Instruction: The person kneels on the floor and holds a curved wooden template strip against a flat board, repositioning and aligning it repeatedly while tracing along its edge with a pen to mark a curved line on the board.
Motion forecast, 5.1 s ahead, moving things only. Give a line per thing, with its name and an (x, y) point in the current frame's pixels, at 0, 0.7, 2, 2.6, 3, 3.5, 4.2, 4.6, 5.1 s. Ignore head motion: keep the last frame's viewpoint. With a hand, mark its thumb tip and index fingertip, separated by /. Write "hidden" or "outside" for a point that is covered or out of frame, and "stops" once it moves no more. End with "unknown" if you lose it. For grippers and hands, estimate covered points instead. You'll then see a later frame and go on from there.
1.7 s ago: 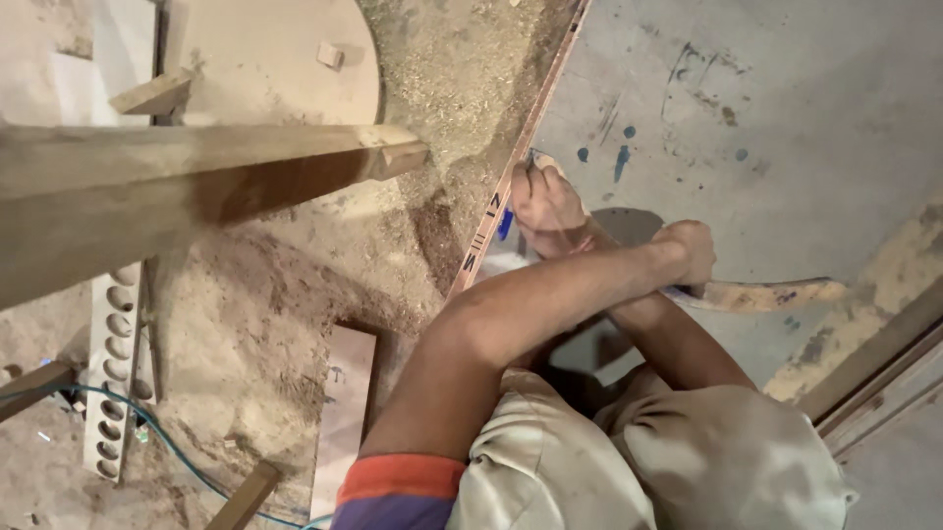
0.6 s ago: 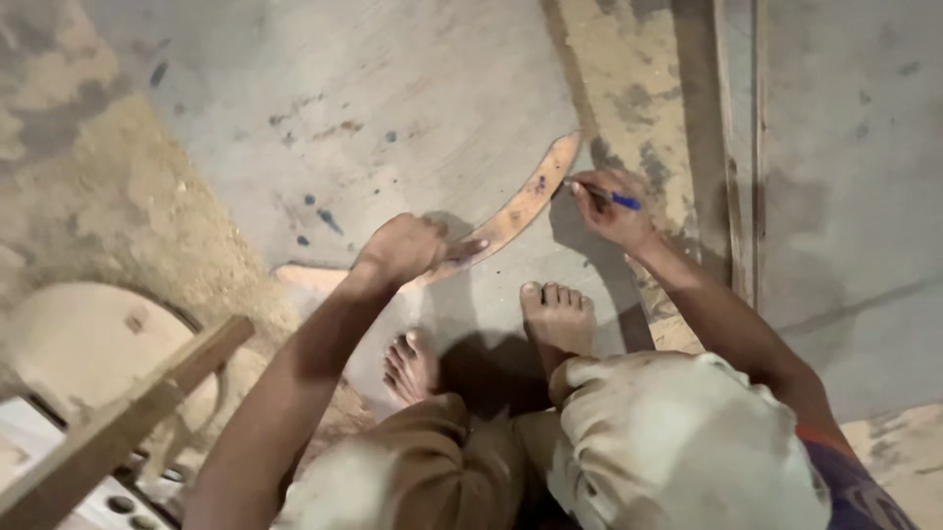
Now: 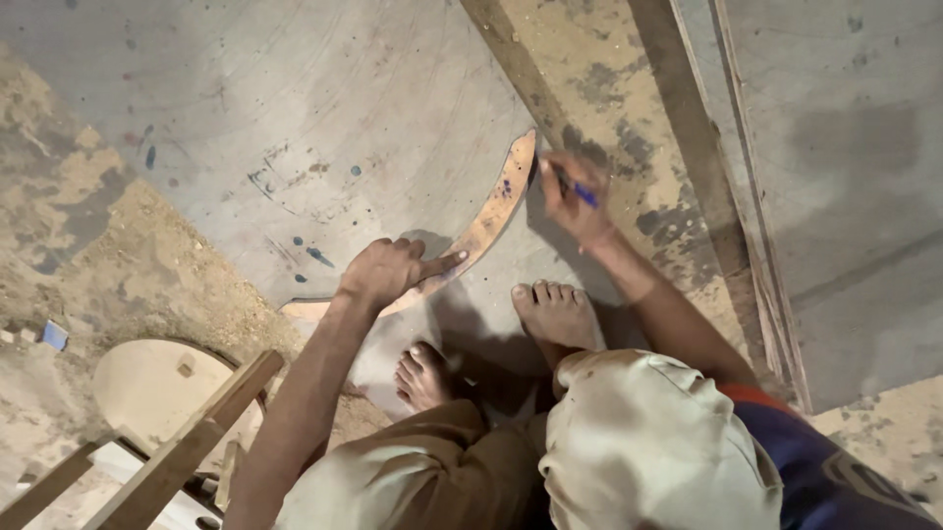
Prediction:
curved wooden template strip: (446, 271) (427, 281) (450, 299) (450, 300) (447, 305) (448, 300) (459, 292) (460, 291) (450, 300)
blue-capped pen: (572, 184) (554, 174) (572, 211) (577, 209) (571, 213) (567, 211) (576, 207) (535, 231) (336, 284)
left hand: (410, 262)/(464, 254) (347, 309)/(279, 311) (370, 331)/(307, 332) (371, 331)/(308, 333) (367, 334)/(303, 337) (369, 333)/(309, 334) (485, 335)/(456, 305) stops
right hand: (545, 166)/(546, 160) (529, 157)/(535, 123) (543, 190)/(551, 163) (548, 184)/(557, 160) (540, 190)/(550, 164) (535, 193)/(547, 164) (542, 189)/(558, 161) (506, 210)/(522, 182) (326, 307)/(320, 303)

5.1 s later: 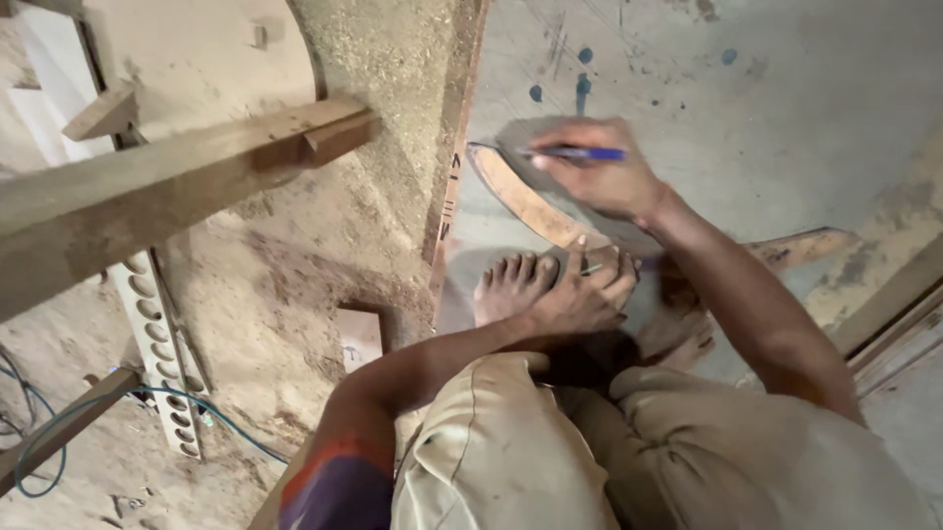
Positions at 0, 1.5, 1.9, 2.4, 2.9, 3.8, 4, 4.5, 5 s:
curved wooden template strip: (619, 256) (616, 258) (624, 263) (630, 260) (651, 256) (648, 254) (630, 259) (641, 265) (640, 269)
blue-capped pen: (578, 153) (806, 243) (926, 232) (866, 336) (561, 324) (597, 329) (605, 330) (845, 307) (781, 315)
left hand: (620, 309)/(628, 261) (608, 326)/(627, 270) (611, 328)/(623, 270) (590, 302)/(614, 271) (633, 252)/(655, 261) (665, 263)/(649, 244) (641, 262)/(641, 255) (625, 249)/(659, 252) (601, 251)/(656, 270)
right hand: (542, 163)/(536, 151) (801, 257)/(783, 246) (866, 244)/(865, 228) (812, 301)/(816, 295) (557, 289)/(537, 264) (546, 276)/(538, 247) (612, 314)/(604, 285) (832, 282)/(842, 274) (783, 285)/(792, 276)

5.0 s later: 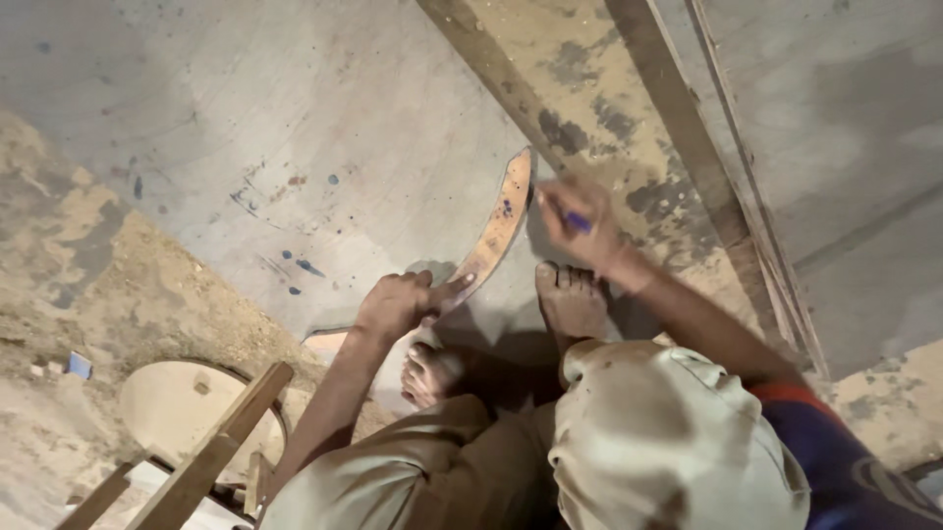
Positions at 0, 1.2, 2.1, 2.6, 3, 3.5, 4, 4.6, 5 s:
curved wooden template strip: (454, 291) (450, 290) (443, 298) (474, 318) stops
blue-capped pen: (567, 215) (589, 188) (566, 186) (593, 222) (587, 219) (587, 216) (588, 213) (581, 222) (591, 218)
left hand: (430, 304)/(469, 278) (496, 372)/(491, 337) (347, 340)/(297, 343) (380, 359)/(335, 365) (380, 357)/(337, 363) stops
right hand: (543, 199)/(537, 190) (562, 161)/(560, 140) (531, 166)/(541, 139) (561, 200)/(570, 173) (557, 199)/(565, 170) (552, 202)/(564, 168) (556, 200)/(567, 166) (550, 207)/(560, 173) (559, 203)/(572, 166)

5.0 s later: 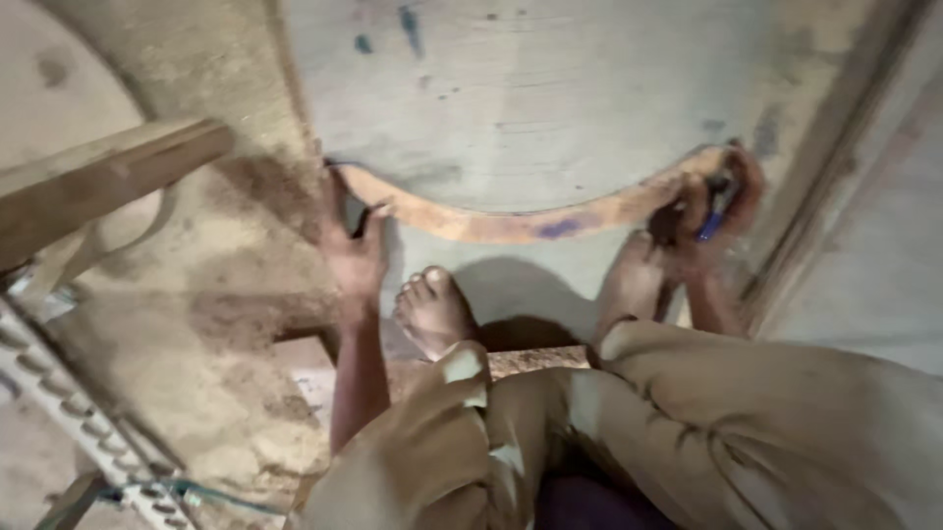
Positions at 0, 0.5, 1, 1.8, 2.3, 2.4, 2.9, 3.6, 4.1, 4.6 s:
blue-capped pen: (716, 213) (715, 211) (713, 206) (720, 211) (720, 209) (720, 207) (677, 207) (360, 134) (467, 190) (625, 194)
left hand: (385, 207)/(327, 172) (388, 208)/(331, 174) (390, 201)/(331, 169) (386, 200)/(324, 170) (499, 250)/(462, 208) (545, 278)/(526, 228) (545, 286)/(527, 224) (536, 295)/(522, 224) (537, 293)/(525, 226) (538, 293)/(526, 231)
right hand: (700, 178)/(741, 154) (701, 179)/(743, 156) (689, 170)/(732, 145) (697, 177)/(740, 153) (697, 175)/(743, 150) (698, 172)/(739, 148) (645, 162)/(641, 119) (345, 147)/(341, 145) (448, 200)/(439, 191) (613, 212)/(602, 204)

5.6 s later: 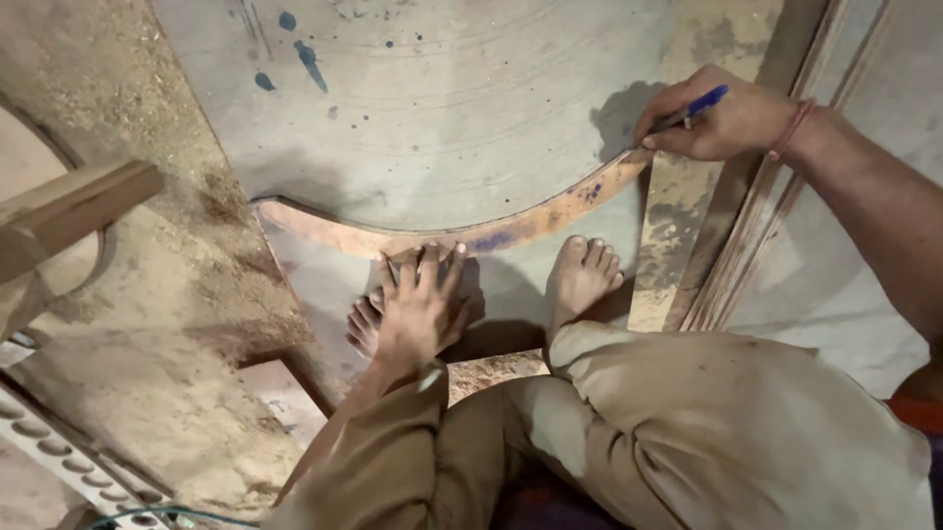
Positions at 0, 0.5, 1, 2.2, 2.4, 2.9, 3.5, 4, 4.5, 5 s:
curved wooden template strip: (464, 240) (467, 239) (479, 235) (510, 215) (505, 221) (477, 233) (470, 241) (455, 238) stops
blue-capped pen: (687, 112) (747, 160) (618, 252) (282, 262) (283, 267) (460, 320) (639, 230) (677, 205) (620, 239) (731, 335)
left hand: (469, 306)/(458, 245) (459, 295)/(461, 243) (419, 250)/(465, 239) (503, 213)/(512, 180) (494, 214)/(505, 185) (473, 232)/(476, 212) (452, 222)/(506, 225) (416, 221)/(485, 229) (419, 229)/(491, 228) (356, 268)/(334, 250)
right hand: (650, 146)/(639, 136) (696, 165)/(683, 155) (592, 234)/(583, 212) (285, 241)/(252, 210) (285, 243)/(250, 213) (457, 289)/(429, 273) (617, 227)/(609, 210) (655, 180)/(661, 171) (611, 201)/(616, 190) (743, 316)/(764, 312)

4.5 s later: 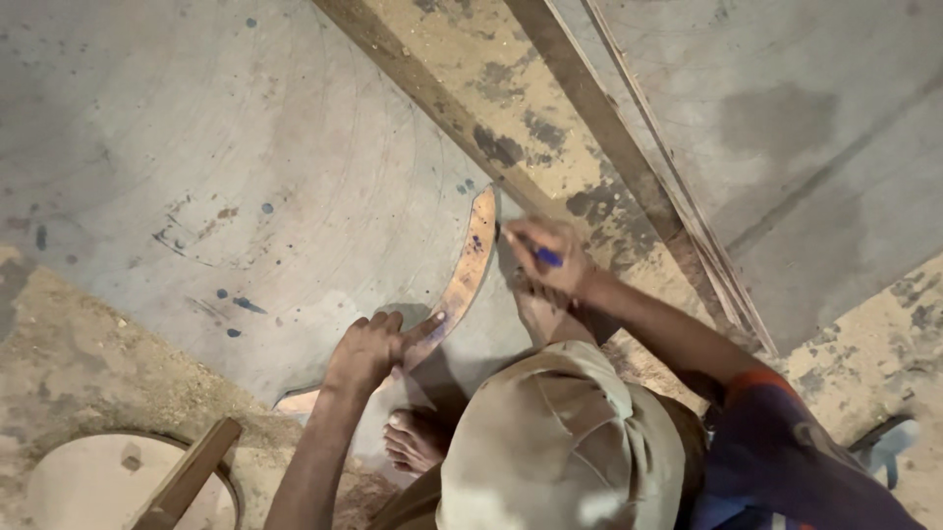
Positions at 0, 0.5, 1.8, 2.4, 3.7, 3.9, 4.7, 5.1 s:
curved wooden template strip: (423, 339) (423, 336) (423, 336) (423, 336) (423, 336) (422, 318) (437, 358) (456, 354)
blue-capped pen: (538, 250) (741, 246) (788, 261) (754, 326) (576, 248) (518, 206) (580, 276) (555, 271)
left hand: (392, 349)/(441, 312) (374, 406)/(347, 403) (403, 427)/(395, 435) (421, 448)/(404, 454) (367, 466)/(330, 472) (312, 408)/(265, 419) (316, 417)/(266, 421) (381, 415)/(346, 417)
right hand: (507, 230)/(502, 221) (735, 222)/(753, 205) (533, 283)/(526, 272) (545, 328)/(528, 299) (541, 235)/(539, 211) (483, 201)/(490, 165) (549, 270)/(559, 231) (527, 265)/(541, 223)

